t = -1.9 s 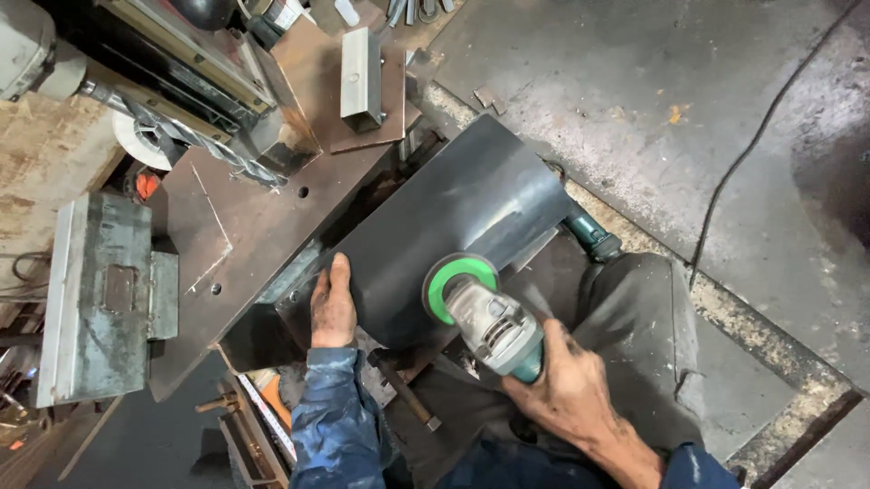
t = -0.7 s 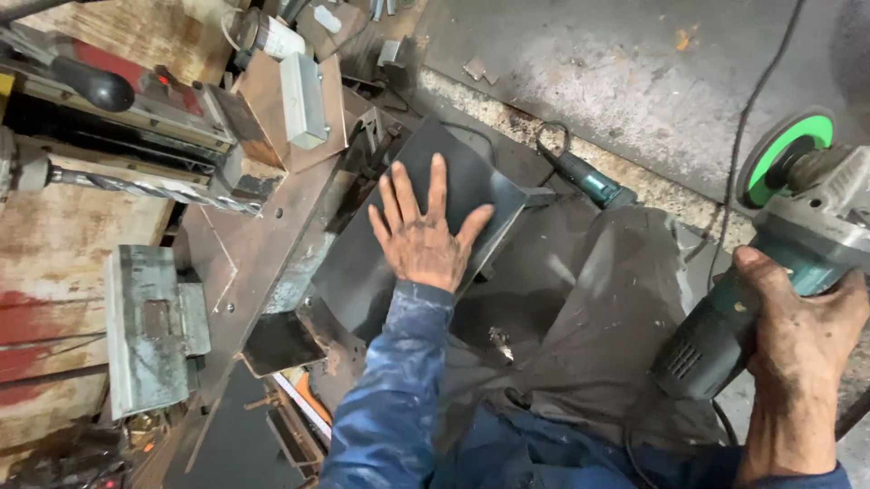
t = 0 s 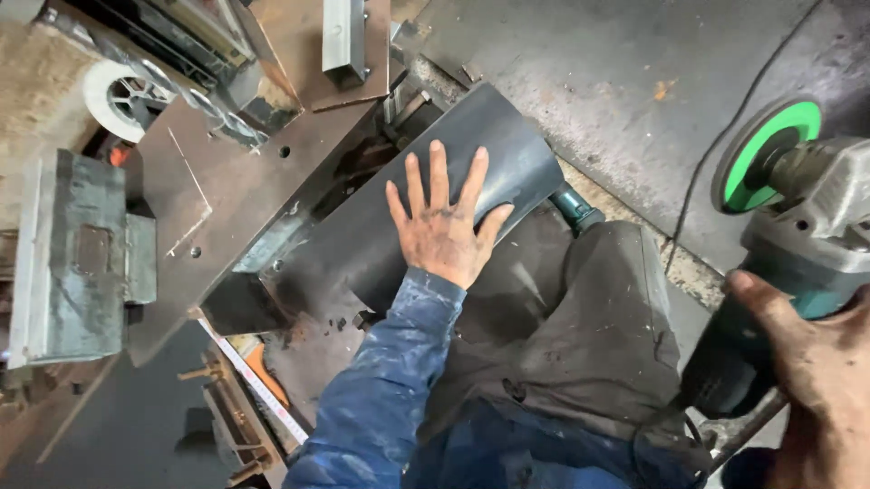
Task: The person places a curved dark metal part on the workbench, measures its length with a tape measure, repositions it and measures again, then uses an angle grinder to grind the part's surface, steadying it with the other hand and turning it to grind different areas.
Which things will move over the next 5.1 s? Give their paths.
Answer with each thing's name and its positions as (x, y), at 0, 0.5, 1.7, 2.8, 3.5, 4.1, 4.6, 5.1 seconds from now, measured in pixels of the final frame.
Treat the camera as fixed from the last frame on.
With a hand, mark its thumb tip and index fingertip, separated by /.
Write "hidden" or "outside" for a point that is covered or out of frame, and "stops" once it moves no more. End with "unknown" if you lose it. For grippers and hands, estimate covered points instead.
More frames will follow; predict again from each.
angle grinder with green disc: (795, 251) hidden (791, 278) (531, 320) (532, 316) (544, 312) (548, 312) (565, 300)
left hand: (507, 208)/(483, 151) (479, 215)/(457, 157) (481, 231)/(455, 162) (561, 372)/(565, 346) (561, 361)/(562, 333) (568, 360)/(567, 335) (571, 361)/(568, 334) (586, 358)/(581, 328)

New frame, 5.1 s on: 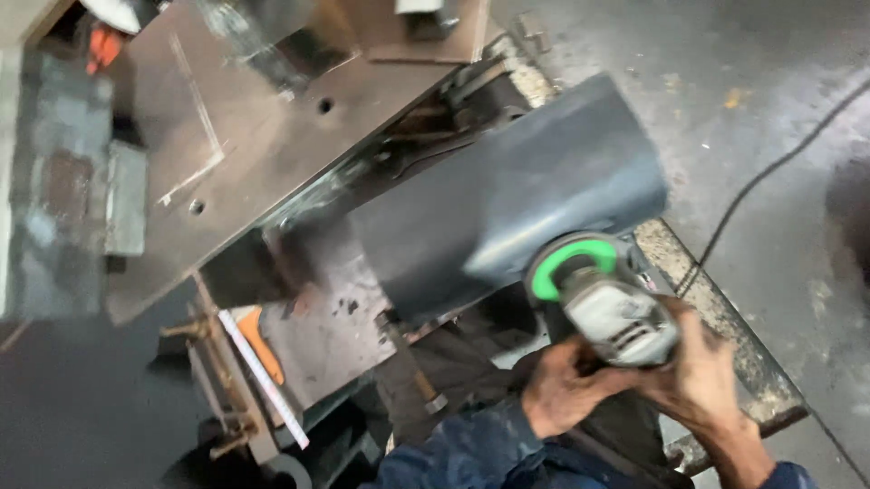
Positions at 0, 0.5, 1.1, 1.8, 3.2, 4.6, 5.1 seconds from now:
angle grinder with green disc: (614, 312) (589, 350) (583, 320) (638, 301) (626, 306) (755, 331) (819, 382)
left hand: (628, 383)/(622, 345) (612, 414)/(617, 371) (604, 387)/(610, 347) (652, 362)/(653, 333) (649, 373)/(642, 338) (590, 313)/(572, 245) (602, 163)/(590, 94)
right hand: (610, 369)/(660, 301) (616, 388)/(632, 326) (619, 371)/(637, 307) (659, 354)/(688, 302) (638, 354)/(669, 296) (733, 378)/(796, 341) (773, 404)/(826, 407)

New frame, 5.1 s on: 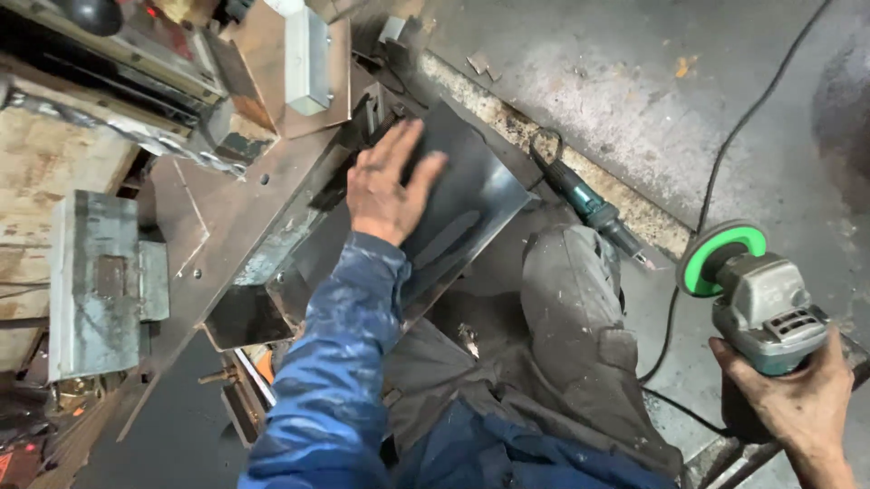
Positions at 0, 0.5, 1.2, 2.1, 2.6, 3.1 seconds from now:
angle grinder with green disc: (761, 312) (765, 331) (689, 321) (727, 371) (748, 343) hidden
left hand: (445, 175)/(417, 127) (427, 297)/(422, 257) (436, 289)/(427, 249) (692, 428)/(687, 370) (738, 403)/(749, 370) (725, 352)/(686, 332)
right hand: (720, 346)/(781, 337) (727, 350)/(780, 335) (668, 345)/(718, 312) unknown

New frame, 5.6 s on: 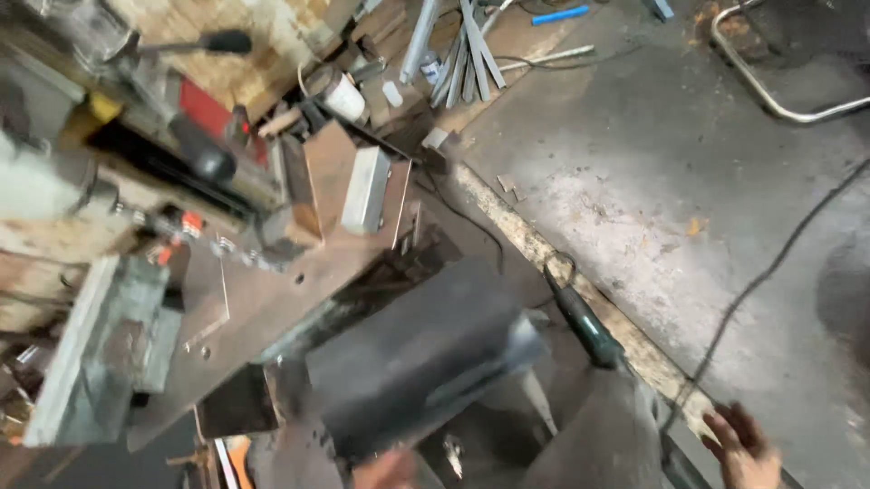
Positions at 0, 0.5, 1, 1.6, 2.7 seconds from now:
curved dark metal part: (421, 356) (421, 356) (421, 356) (430, 324) (401, 299)
right hand: (717, 419)/(732, 409) (597, 383)/(599, 374) outside (519, 291)/(525, 296) (484, 243)/(513, 272)

